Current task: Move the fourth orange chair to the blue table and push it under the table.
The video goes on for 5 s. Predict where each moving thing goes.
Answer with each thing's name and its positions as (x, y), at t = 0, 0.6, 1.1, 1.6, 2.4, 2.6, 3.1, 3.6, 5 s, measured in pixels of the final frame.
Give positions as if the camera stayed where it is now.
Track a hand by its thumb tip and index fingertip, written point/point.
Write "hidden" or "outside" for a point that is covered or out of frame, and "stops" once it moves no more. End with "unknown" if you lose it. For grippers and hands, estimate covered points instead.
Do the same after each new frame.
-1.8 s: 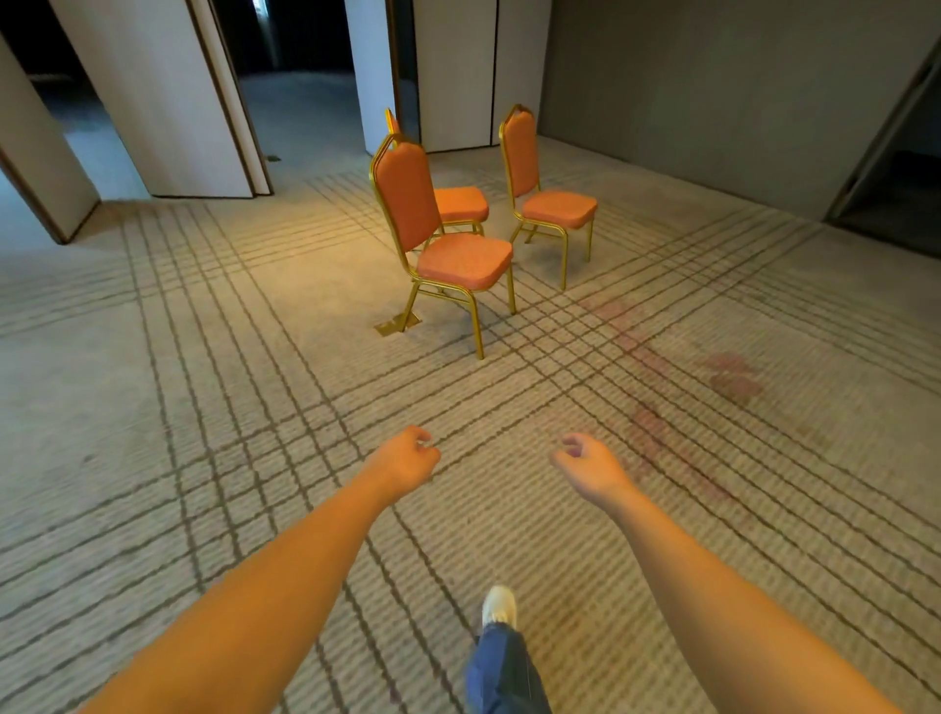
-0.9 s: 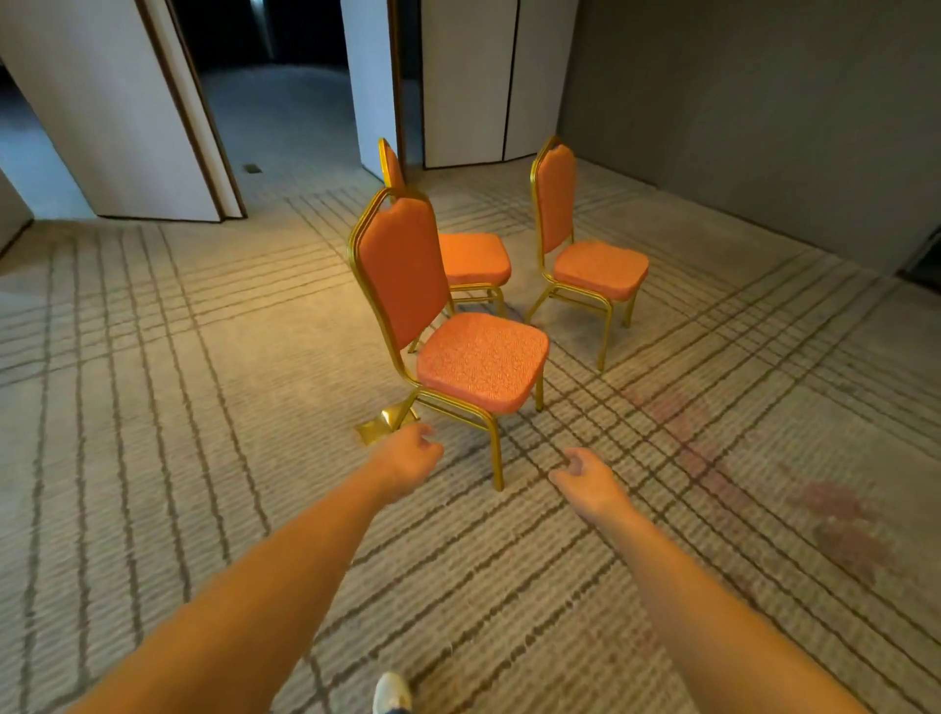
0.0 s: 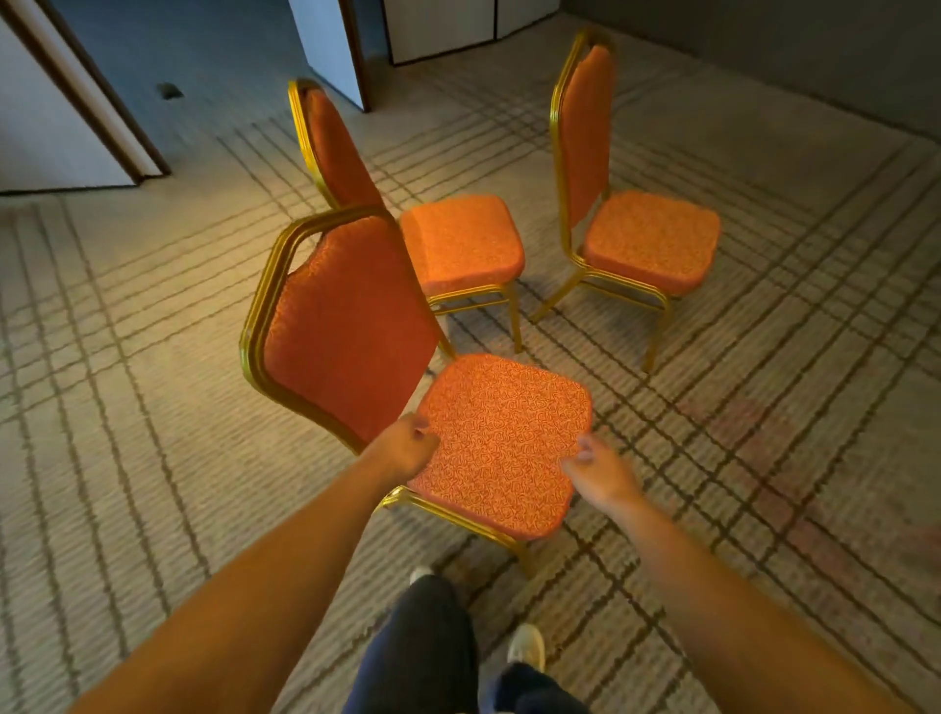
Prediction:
orange banquet chair with gold frame: (459, 424) (459, 424) (459, 424) (459, 424) (476, 423) (476, 422) (478, 420) (476, 426) (557, 401)
left hand: (437, 435)/(425, 425) (435, 368)/(431, 374) (427, 396)/(412, 404) (424, 387)/(418, 407) (420, 386)/(420, 406) (422, 386)/(430, 403) (424, 388)/(441, 401) (423, 385)/(439, 403) (516, 314)/(524, 350)
right hand: (554, 457)/(568, 444) (530, 407)/(551, 413) (521, 431)/(542, 441) (534, 441)/(567, 444) (589, 453)/(581, 473) (583, 440)/(572, 464) (588, 446)/(573, 462) (600, 450)/(593, 477) (770, 577)/(714, 582)

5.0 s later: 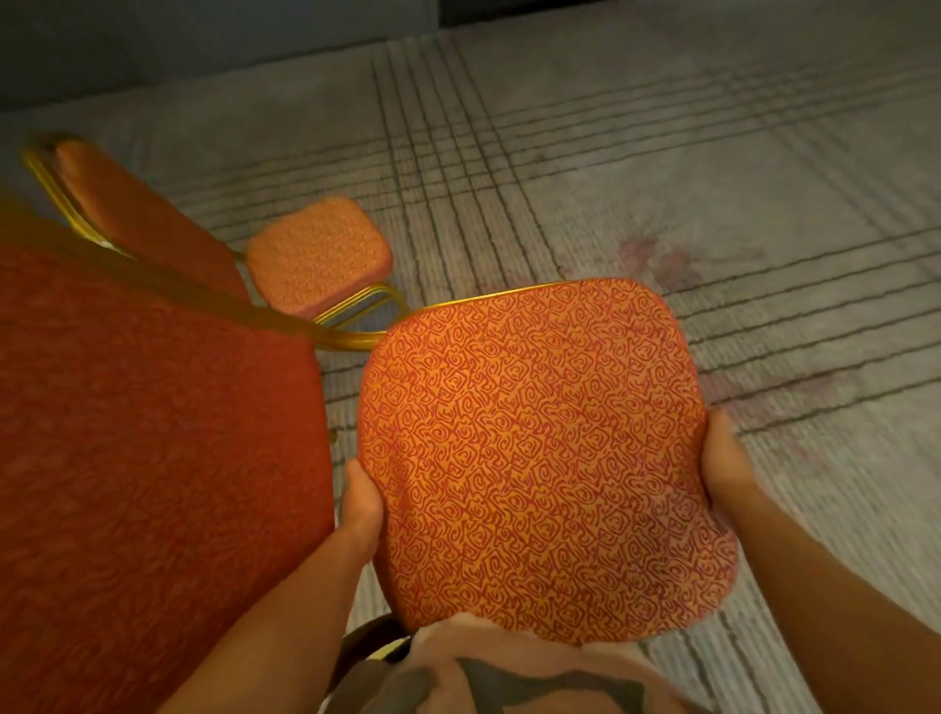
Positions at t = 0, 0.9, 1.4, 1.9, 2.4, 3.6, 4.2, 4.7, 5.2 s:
orange banquet chair with gold frame: (463, 464) (720, 413) (859, 356) outside outside outside outside outside outside
left hand: (350, 454)/(391, 464) (627, 340)/(630, 379) (775, 272)/(759, 306) (883, 169)/(845, 220) outside outside outside outside outside
right hand: (712, 406)/(679, 437) outside outside outside outside outside outside outside outside

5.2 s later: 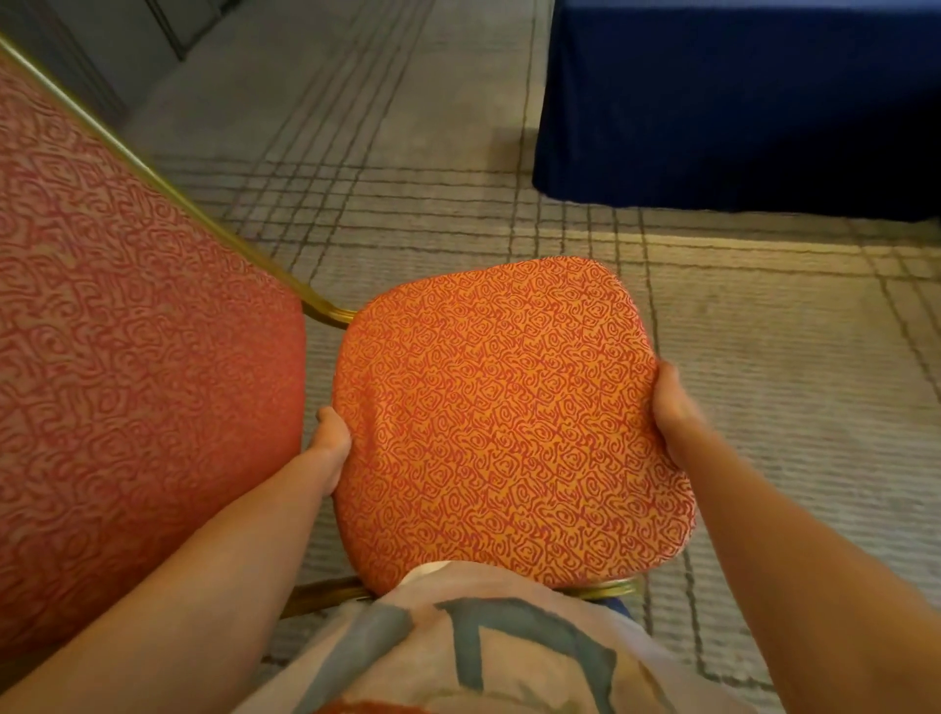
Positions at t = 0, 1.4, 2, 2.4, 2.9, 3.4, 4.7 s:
orange banquet chair with gold frame: (441, 424) (412, 78) (403, 21) outside outside outside outside
left hand: (329, 408)/(367, 428) (350, 71)/(372, 97) (346, 22)/(359, 56) outside/(367, 6) outside outside outside
right hand: (666, 355)/(636, 397) (528, 17)/(534, 63) outside outside outside outside outside

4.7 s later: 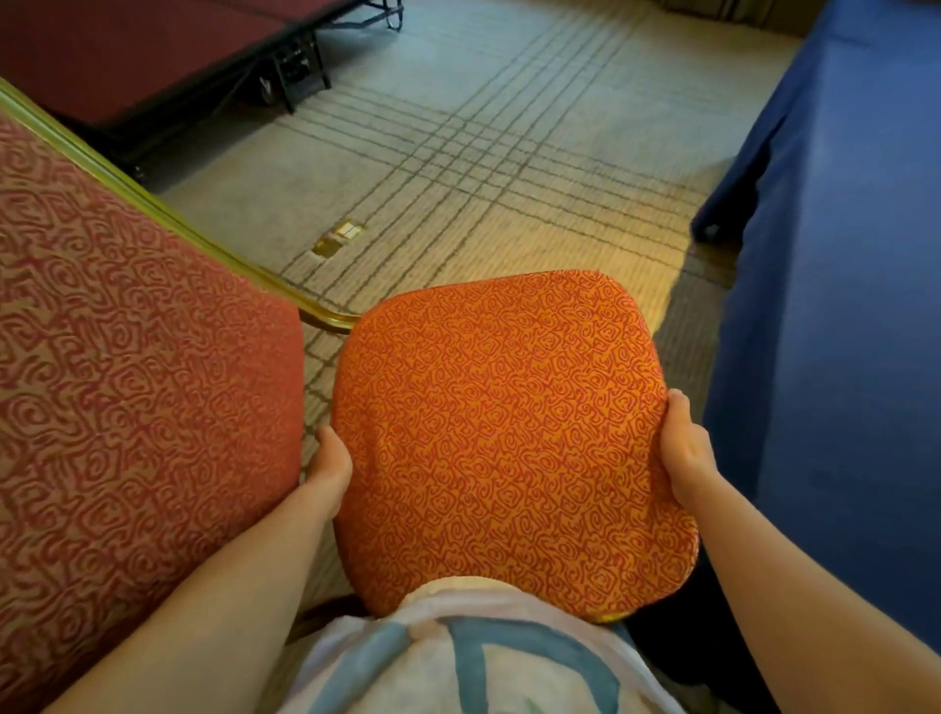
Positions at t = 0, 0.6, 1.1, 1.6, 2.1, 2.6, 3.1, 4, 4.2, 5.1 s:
orange banquet chair with gold frame: (444, 445) (540, 274) (619, 205) (662, 115) (678, 106) (668, 140) (655, 173) stops
left hand: (323, 422)/(348, 450) (454, 237)/(461, 275) (556, 156)/(555, 188) (615, 77)/(617, 106) (632, 77)/(621, 102) (633, 111)/(626, 134) (620, 149)/(618, 167) (657, 140)/(637, 154) (681, 116)/(674, 128) (718, 19)/(718, 17)
right hand: (675, 388)/(646, 425) (737, 230)/(702, 268) (791, 199)/(759, 226) (815, 97)/(787, 137) (800, 98)/(778, 110) (767, 141)/(749, 150) (745, 175)/(729, 186) (724, 169)/(727, 185) (726, 147)/(729, 160) (738, 45)/(738, 55)

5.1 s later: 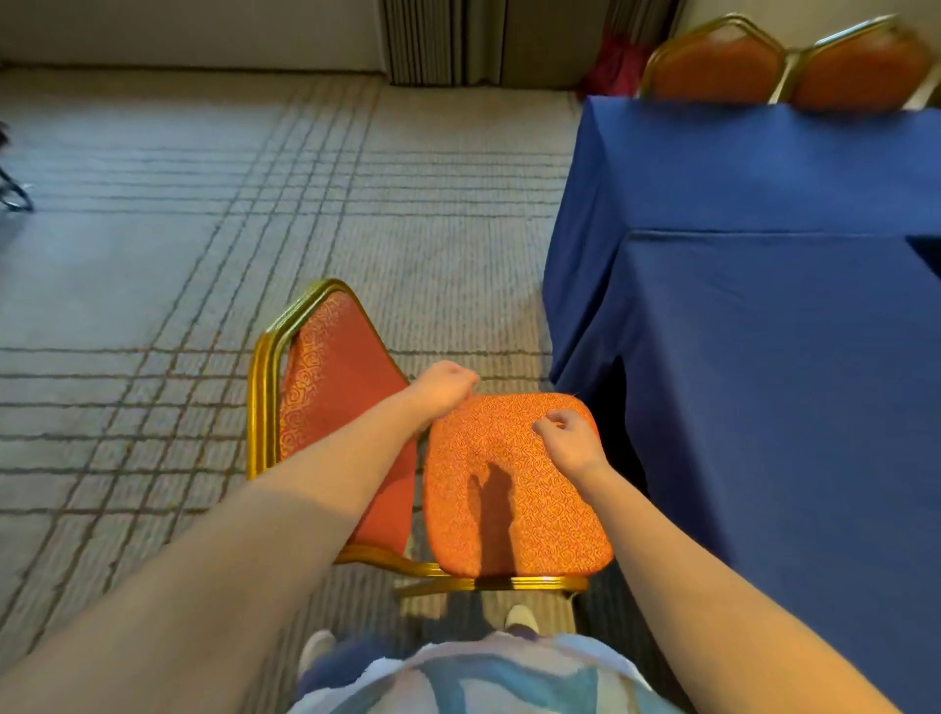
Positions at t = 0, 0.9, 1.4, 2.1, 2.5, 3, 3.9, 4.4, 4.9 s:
orange banquet chair with gold frame: (470, 478) (470, 478) (470, 478) (458, 479) (455, 480) (452, 480) (471, 463) (546, 462) (595, 461)
left hand: (472, 381)/(472, 396) (367, 354)/(376, 363) (387, 338)/(371, 333) (388, 366)/(390, 363) (384, 377)/(387, 366) (383, 379)/(386, 364) (418, 367)/(414, 350) (523, 365)/(514, 349) (599, 365)/(592, 346)
right hand: (532, 424)/(537, 420) (417, 423)/(443, 422) (408, 428)/(434, 445) (366, 487)/(371, 508) (375, 504)/(370, 531) (376, 505)/(360, 535) (407, 493)/(388, 511) (530, 498)/(513, 524) (643, 496)/(634, 520)

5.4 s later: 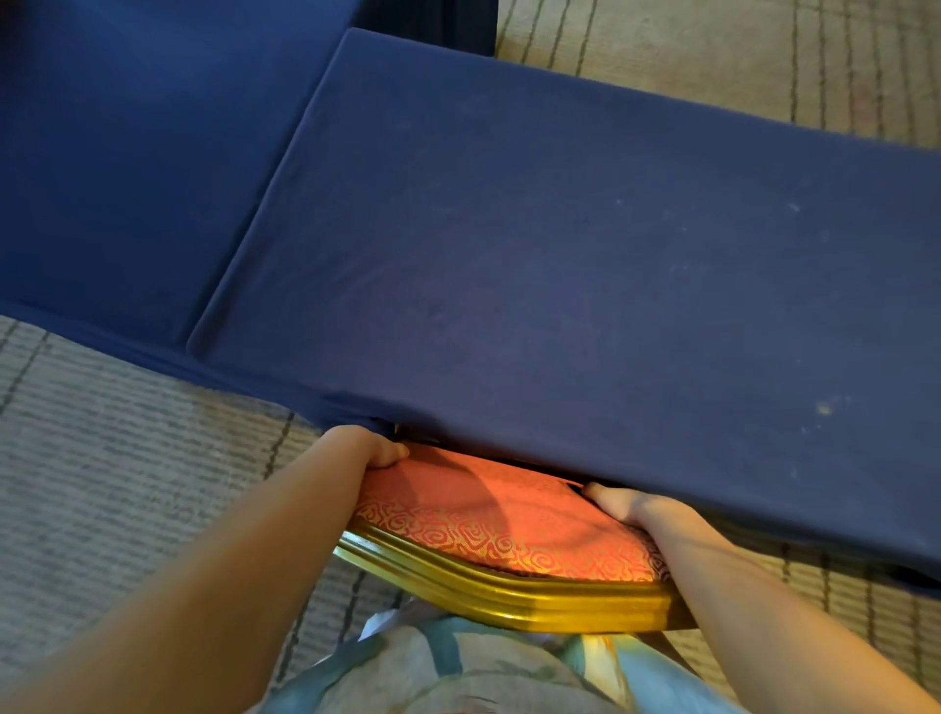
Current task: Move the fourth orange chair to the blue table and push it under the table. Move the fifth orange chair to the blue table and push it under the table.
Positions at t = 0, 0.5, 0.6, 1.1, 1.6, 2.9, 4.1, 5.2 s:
orange banquet chair with gold frame: (500, 493) (493, 498) (490, 501) (442, 649) outside hidden hidden hidden
left hand: (403, 447)/(381, 422) (416, 456)/(388, 444) (421, 461)/(394, 451) (449, 524)/(413, 565) outside unknown
right hand: (583, 478)/(589, 464) (569, 496)/(590, 507) (563, 497)/(584, 509) (600, 587)/(571, 602) outside outside outside outside

